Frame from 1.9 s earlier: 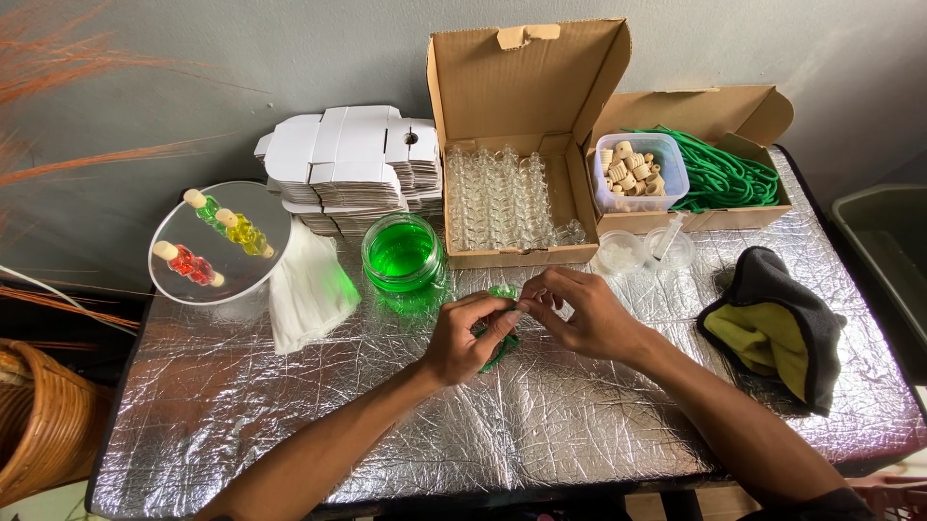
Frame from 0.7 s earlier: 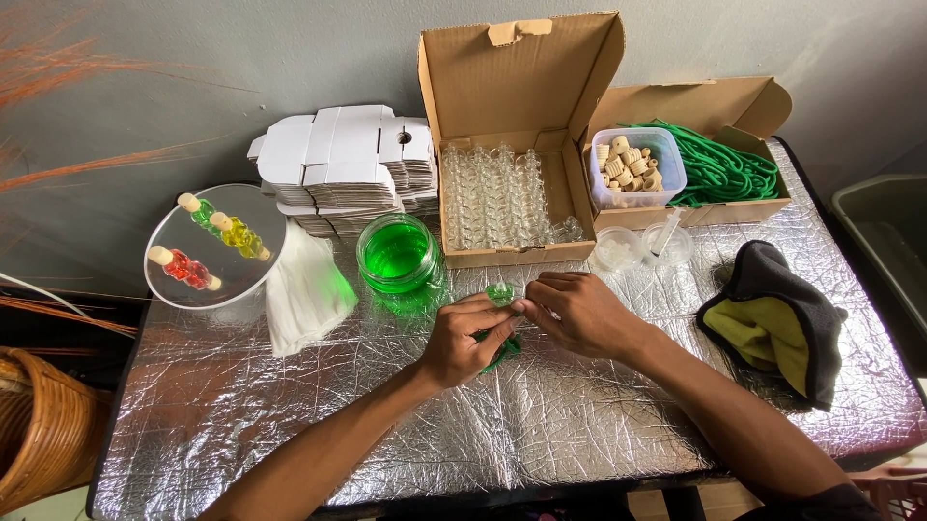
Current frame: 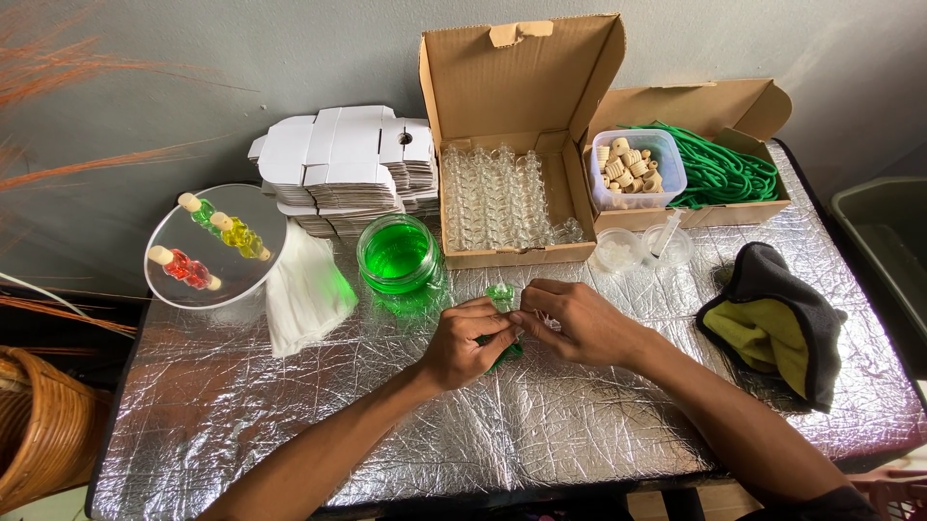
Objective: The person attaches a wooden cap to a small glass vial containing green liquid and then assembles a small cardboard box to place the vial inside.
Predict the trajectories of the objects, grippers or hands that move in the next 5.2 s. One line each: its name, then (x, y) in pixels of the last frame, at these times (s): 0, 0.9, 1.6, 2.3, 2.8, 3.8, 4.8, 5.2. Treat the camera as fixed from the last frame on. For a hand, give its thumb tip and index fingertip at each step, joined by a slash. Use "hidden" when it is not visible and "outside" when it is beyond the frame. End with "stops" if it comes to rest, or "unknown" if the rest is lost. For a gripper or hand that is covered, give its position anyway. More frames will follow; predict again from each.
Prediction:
green cord: (507, 352) (499, 337) (502, 349) (502, 357) (501, 358) (502, 361) (561, 270) (534, 307)
left hand: (517, 326)/(525, 327) (517, 321)/(523, 320) (522, 326)/(528, 320) (517, 326)/(522, 328) (523, 326)/(525, 324) (518, 322)/(524, 323) (518, 326)/(524, 316) (509, 313)/(511, 284)
right hand: (516, 322)/(523, 329) (532, 296)/(539, 309) (518, 316)/(526, 330) (516, 316)/(534, 332) (520, 319)/(527, 330) (539, 295)/(543, 311) (646, 214)/(622, 234) (554, 268)/(552, 286)

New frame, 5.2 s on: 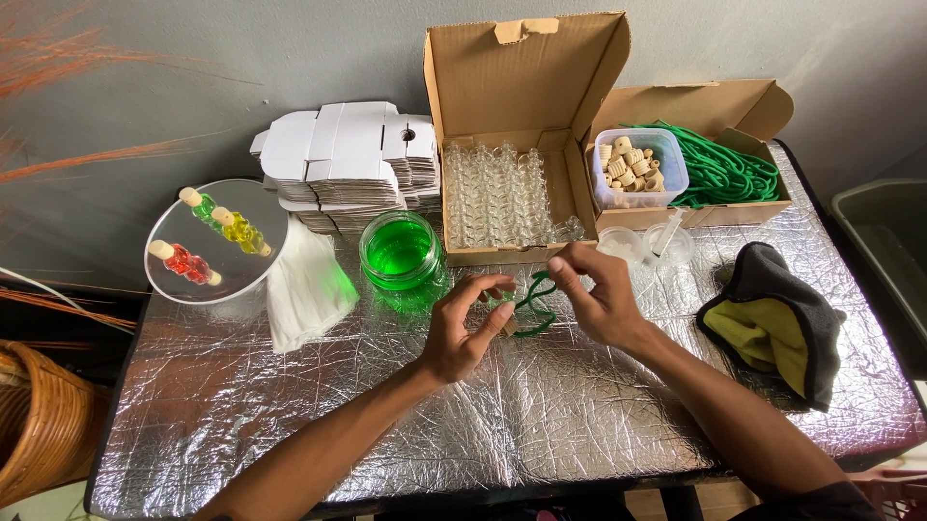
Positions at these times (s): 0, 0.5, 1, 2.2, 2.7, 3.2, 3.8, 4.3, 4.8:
green cord: (535, 302) (525, 330) (531, 316) (525, 324) stops
left hand: (510, 308)/(512, 280) (518, 321)/(523, 300) (520, 324)/(521, 324) (514, 324)/(513, 326) (511, 327)/(510, 330) (511, 328)/(510, 331) (513, 332)/(514, 327) (514, 331)/(514, 333) (516, 332)/(515, 335)
right hand: (556, 264)/(553, 282) (520, 310)/(517, 319) (556, 259)/(557, 268) (651, 185)/(653, 181) (644, 196)/(658, 192) (627, 190)/(639, 181) (632, 179)/(637, 165) (646, 170)/(621, 174) (638, 183)/(616, 165)

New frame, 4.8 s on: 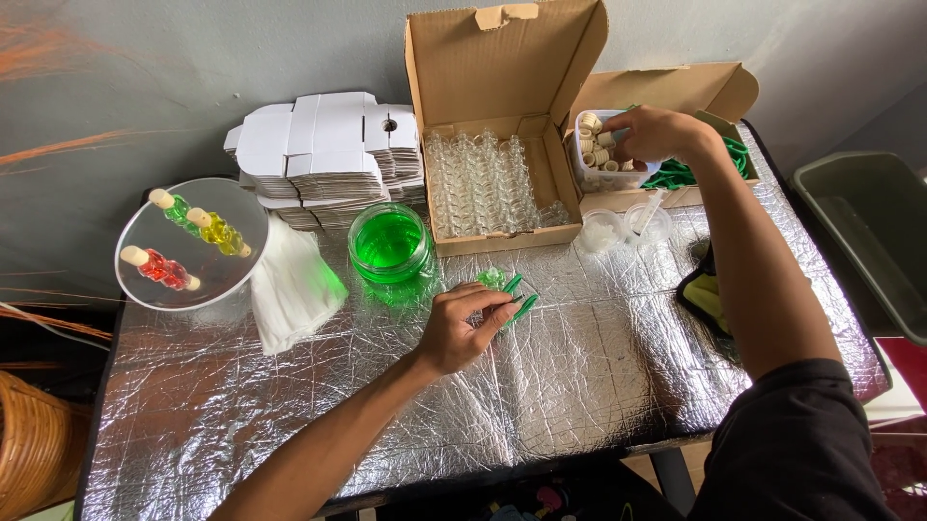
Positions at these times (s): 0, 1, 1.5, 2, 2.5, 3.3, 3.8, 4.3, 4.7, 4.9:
round wooden cap: hidden hidden hidden hidden hidden (532, 257) (545, 242) hidden hidden hidden
right hand: (622, 153)/(599, 137) (646, 127)/(635, 132) (638, 121)/(614, 133) (608, 148)/(608, 140) (597, 191)/(565, 180) (543, 259)/(522, 247) (562, 239)/(533, 231) (609, 172)/(597, 182) (536, 284)/(523, 301) (543, 278)/(527, 286)

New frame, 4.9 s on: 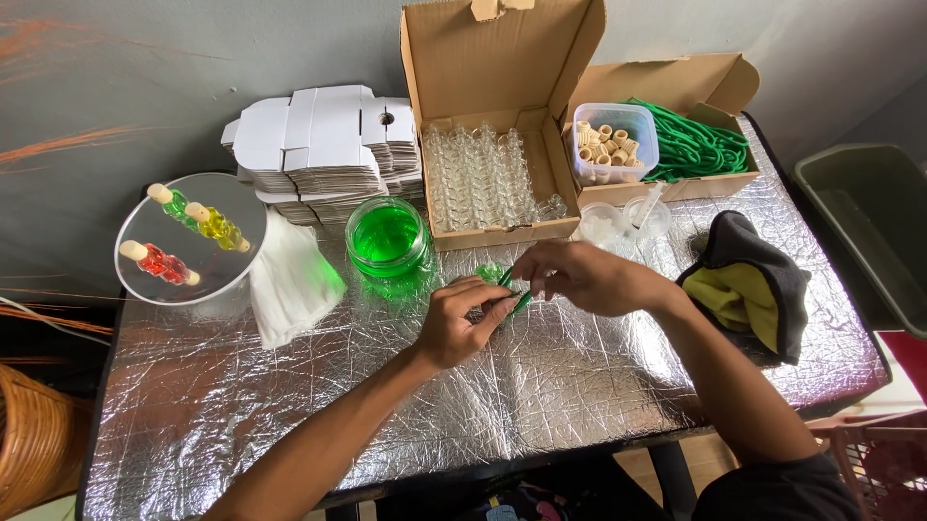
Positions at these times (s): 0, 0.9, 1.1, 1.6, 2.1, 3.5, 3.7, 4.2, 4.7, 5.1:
green cord: (517, 294) (515, 296) (516, 295) (511, 300) (510, 302) (518, 299) (519, 300) (548, 250) (550, 228) (539, 288)
small wooden bead: hidden (527, 278) (517, 284) hidden hidden (511, 286) (509, 287) (507, 289) (509, 285) hidden
left hand: (513, 300)/(516, 301) (512, 298)/(516, 298) (513, 298)/(518, 300) (515, 300)/(518, 303) (511, 303)/(514, 306) (510, 298)/(511, 281) stops
right hand: (540, 278)/(524, 285) (527, 288)/(516, 275) (522, 293)/(513, 281) (523, 293)/(513, 286) (523, 297)/(514, 293) (520, 292)/(512, 254) (516, 294)/(509, 258) (593, 223)/(590, 214) (626, 214)/(616, 215) (514, 301)/(508, 276)

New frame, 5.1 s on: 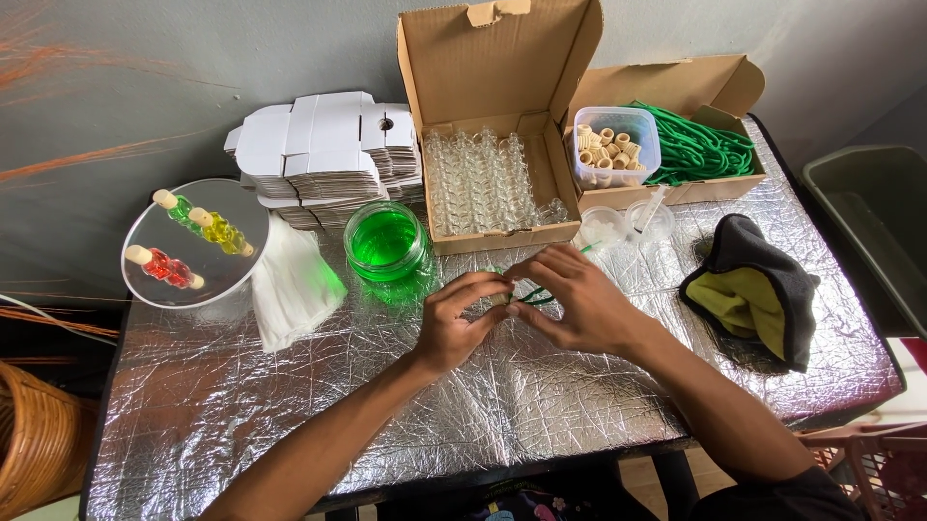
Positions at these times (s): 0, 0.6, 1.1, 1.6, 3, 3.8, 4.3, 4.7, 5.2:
green cord: (537, 295) (515, 296) (534, 285) (539, 272) (556, 263) (561, 267) (588, 261) (545, 273) (551, 275)
ribbed wooden cap: hidden (498, 289) (500, 284) (494, 280) (531, 263) (516, 267) stops
left hand: (510, 307)/(510, 289) (506, 301)/(501, 277) (500, 292)/(500, 281) (492, 281)/(496, 273) (510, 286)/(489, 253) (491, 280)/(510, 264) (487, 275)/(486, 252) (490, 276)/(482, 251) (508, 292)/(487, 268)
right hand: (512, 307)/(506, 283) (515, 321)/(508, 314) (521, 295)/(512, 296) (532, 285)/(525, 281) (527, 274)/(528, 254) (529, 272)/(518, 262) (524, 283)/(507, 284) (521, 279)/(516, 267) (521, 275)/(526, 278)

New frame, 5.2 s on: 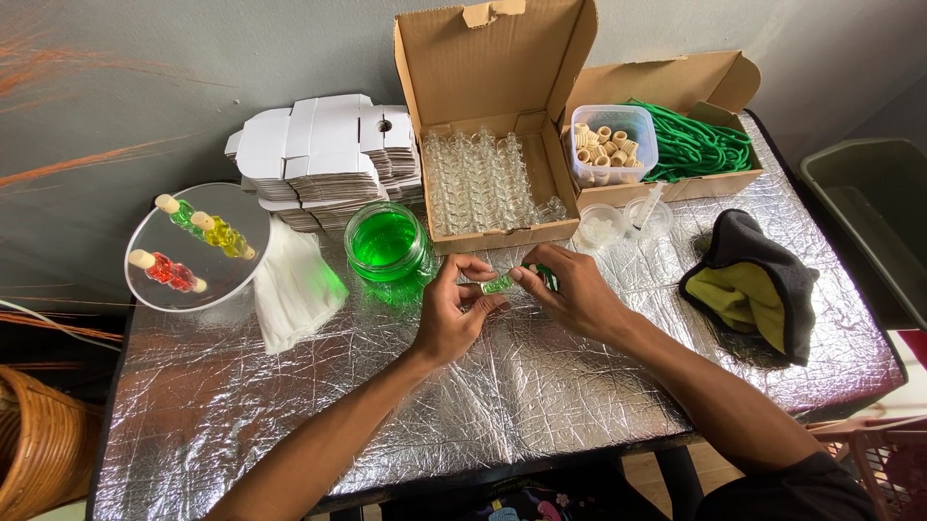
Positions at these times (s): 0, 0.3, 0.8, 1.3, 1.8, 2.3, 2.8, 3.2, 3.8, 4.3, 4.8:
left hand: (505, 293)/(484, 269) (490, 277)/(475, 257) (499, 286)/(481, 265) (509, 296)/(506, 267) (489, 287)/(504, 275) (509, 302)/(517, 285) (502, 289)/(526, 285) (509, 300)/(497, 279) (516, 312)/(504, 266) (517, 306)/(526, 294) (493, 298)/(512, 285)
right hand: (517, 275)/(523, 278) (508, 285)/(515, 251) (520, 276)/(525, 273) (526, 272)/(524, 262) (523, 281)/(518, 269) (527, 277)/(524, 264) (525, 279)/(522, 271) stops

